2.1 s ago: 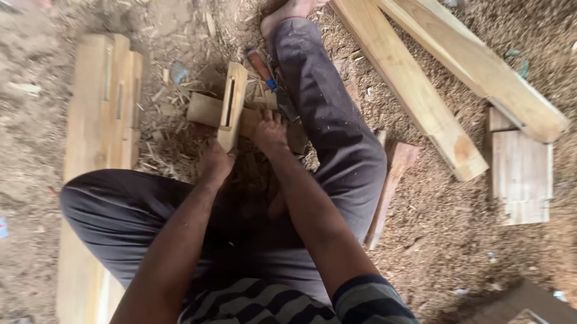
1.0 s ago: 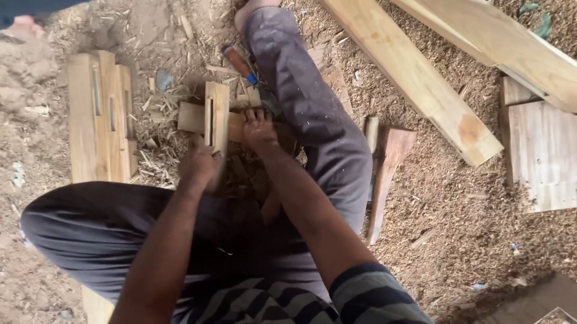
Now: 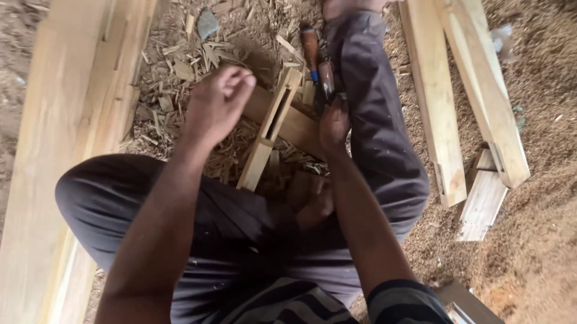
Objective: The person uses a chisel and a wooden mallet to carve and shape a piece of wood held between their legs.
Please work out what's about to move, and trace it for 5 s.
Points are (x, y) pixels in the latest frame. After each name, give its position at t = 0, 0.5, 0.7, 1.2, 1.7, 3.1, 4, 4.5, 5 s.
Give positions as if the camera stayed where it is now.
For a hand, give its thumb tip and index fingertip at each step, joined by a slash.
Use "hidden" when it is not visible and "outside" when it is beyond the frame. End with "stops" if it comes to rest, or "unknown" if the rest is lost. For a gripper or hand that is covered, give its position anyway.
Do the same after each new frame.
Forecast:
chisel with worn brown wooden handle: (328, 88) (212, 77) (175, 69) (251, 108) (273, 123) hidden hidden hidden hidden
left hand: (250, 81)/(247, 81) (237, 75)/(244, 68) (197, 69)/(180, 50) (283, 114)/(270, 110) (301, 131)/(284, 127) (291, 169)/(289, 130) (309, 153)/(305, 143) (305, 141)/(304, 122) (292, 149)/(290, 135)
right hand: (328, 104)/(339, 94) (246, 116)/(258, 86) (338, 140)/(327, 128) (417, 157)/(425, 151) (397, 140)/(402, 130) (189, 141)/(233, 143) (232, 138)/(246, 100) (224, 110)/(262, 121) (220, 128)/(252, 107)

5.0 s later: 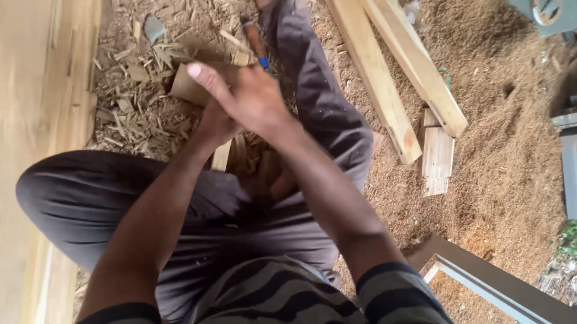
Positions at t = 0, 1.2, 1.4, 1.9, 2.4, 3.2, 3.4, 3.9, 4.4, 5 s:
wooden workpiece with mortise slot: (222, 153) (241, 101) (237, 106) (232, 106) (241, 118) stops
chisel with worn brown wooden handle: hidden (341, 139) (367, 143) (349, 152) (346, 146) (240, 68) (240, 67) (218, 86) (264, 120) (268, 115)
left hand: (259, 107)/(255, 98) (253, 117)/(227, 97) (249, 120)/(223, 104) (236, 118)/(214, 98) (299, 116)/(292, 96) (269, 70)/(261, 55) (269, 67)/(257, 65) (248, 80)/(244, 70) (271, 134)/(277, 125) (283, 137)/(294, 123)
right hand: (200, 78)/(220, 79) (332, 168)/(321, 162) (357, 166)/(349, 159) (347, 174)/(339, 165) (350, 174)/(334, 171) (365, 177)/(368, 178) (332, 175)/(342, 155) (331, 173)/(340, 154) (411, 159)/(408, 154) (343, 153)/(338, 145)

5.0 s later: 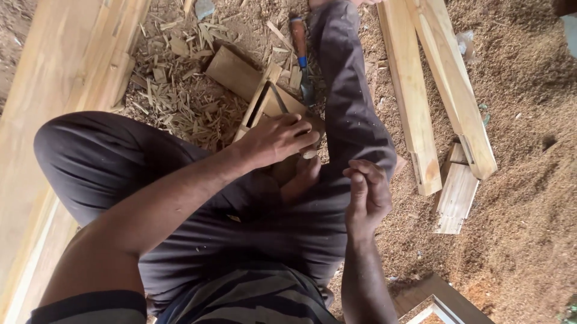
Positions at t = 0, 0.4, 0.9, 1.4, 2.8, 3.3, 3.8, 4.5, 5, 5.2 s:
chisel with worn brown wooden handle: (289, 118) (288, 112) (288, 115) (267, 34) (321, 56) (318, 64) (304, 76) (298, 81) stops
club-shaped wooden mallet: (398, 167) (398, 167) (398, 167) (398, 167) (442, 194) (528, 281) (353, 87) (540, 139) (465, 62) (556, 241)
left hand: (299, 144)/(313, 133) (295, 143)/(305, 137) (308, 136)/(308, 126) (285, 27)/(271, 6) (340, 69)/(338, 41) (337, 77)/(339, 42) (317, 90)/(317, 75) (316, 95)/(312, 82) (314, 96)/(310, 85) (313, 98)/(309, 87)
right hand: (357, 175)/(355, 165) (303, 128)/(298, 120) (413, 178)/(406, 163) (374, 186)/(373, 182) (419, 217)/(398, 214) (540, 316)/(547, 263) (348, 152)/(373, 126) (339, 152)/(381, 119) (375, 152)/(380, 163) (404, 177)/(403, 165)

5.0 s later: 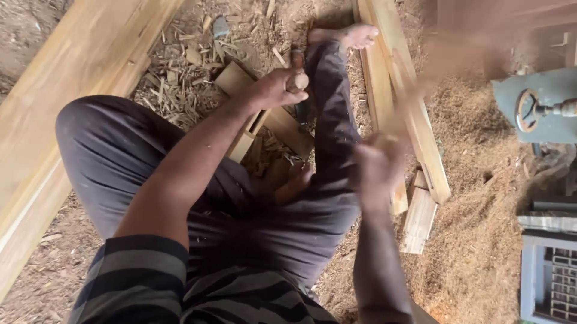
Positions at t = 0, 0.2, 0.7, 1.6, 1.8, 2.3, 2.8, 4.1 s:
chisel with worn brown wooden handle: (294, 85) (295, 87) (290, 85) (277, 59) (275, 59) (282, 61) (289, 73) hidden
club-shaped wooden mallet: (428, 76) (500, 213) (493, 201) (485, 136) (484, 136) (482, 140) (389, 69) (310, 91)
left hand: (307, 100)/(304, 91) (305, 102)/(303, 93) (299, 99)/(298, 88) (302, 62)/(295, 56) (300, 60)/(292, 55) (304, 71)/(297, 65) (306, 85)/(303, 65) (304, 91)/(298, 81)
right hand: (359, 143)/(362, 153) (384, 158)/(382, 152) (403, 168)/(410, 147) (395, 195)/(387, 164) (396, 197)/(389, 163) (409, 192)/(389, 160) (357, 132)/(359, 136) (321, 145)/(341, 140)

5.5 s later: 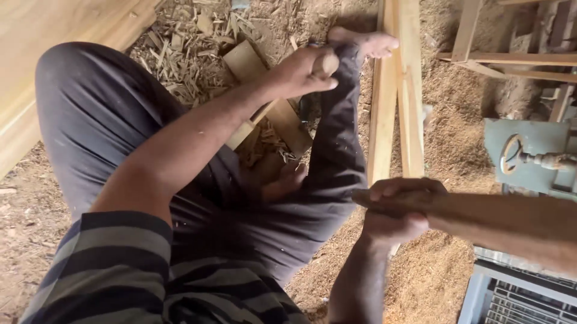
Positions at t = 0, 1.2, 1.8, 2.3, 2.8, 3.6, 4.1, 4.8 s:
chisel with worn brown wooden handle: (317, 68) hidden (311, 64) (311, 72) (312, 80) (307, 83) (310, 75) (314, 62)
club-shaped wooden mallet: (487, 221) (329, 114) (481, 162) (332, 79) (351, 69) (338, 68) (332, 86) (474, 159)
left hand: (334, 86)/(329, 75) (327, 89)/(324, 79) (328, 79)/(323, 66) (324, 109)/(335, 90) (324, 94)/(330, 80) (322, 97)/(325, 83) (317, 99)/(317, 87) (334, 78)/(334, 57)
right hand: (380, 176)/(376, 176) (310, 167)/(322, 170) (379, 197)/(373, 165) (312, 139)/(349, 123) (328, 126)/(358, 104) (329, 138)/(358, 117) (319, 145)/(335, 139) (382, 191)/(387, 171)

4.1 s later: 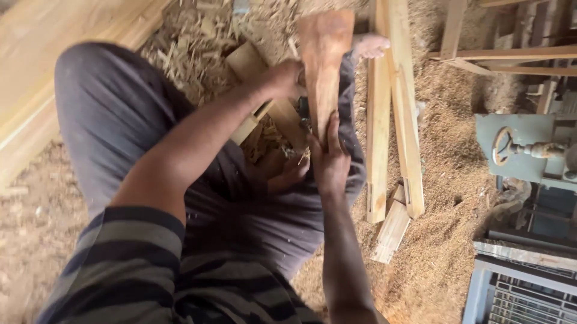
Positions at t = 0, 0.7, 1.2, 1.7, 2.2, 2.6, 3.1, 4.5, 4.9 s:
chisel with worn brown wooden handle: (302, 72) (306, 59) (304, 69) (302, 76) (302, 75) (301, 78) (302, 78) (284, 25) (255, 29)
club-shaped wooden mallet: (324, 83) (463, 144) (470, 146) (397, 103) (473, 160) (450, 101) (450, 128) (269, 173) (269, 173)
left hand: (310, 96)/(309, 85) (325, 75)/(325, 54) (318, 86)/(314, 75) (311, 92)/(314, 73) (313, 88)/(315, 75) (313, 92)/(310, 83) (317, 91)/(312, 80) (299, 31)/(292, 3) (265, 39)/(258, 30)
right hand: (313, 141)/(328, 135) (376, 179)/(380, 161) (382, 180)/(393, 154) (344, 148)/(368, 130) (359, 152)/(375, 140) (363, 146)/(369, 134) (353, 154)/(350, 149) (277, 170)/(274, 171) (302, 89)/(304, 87)

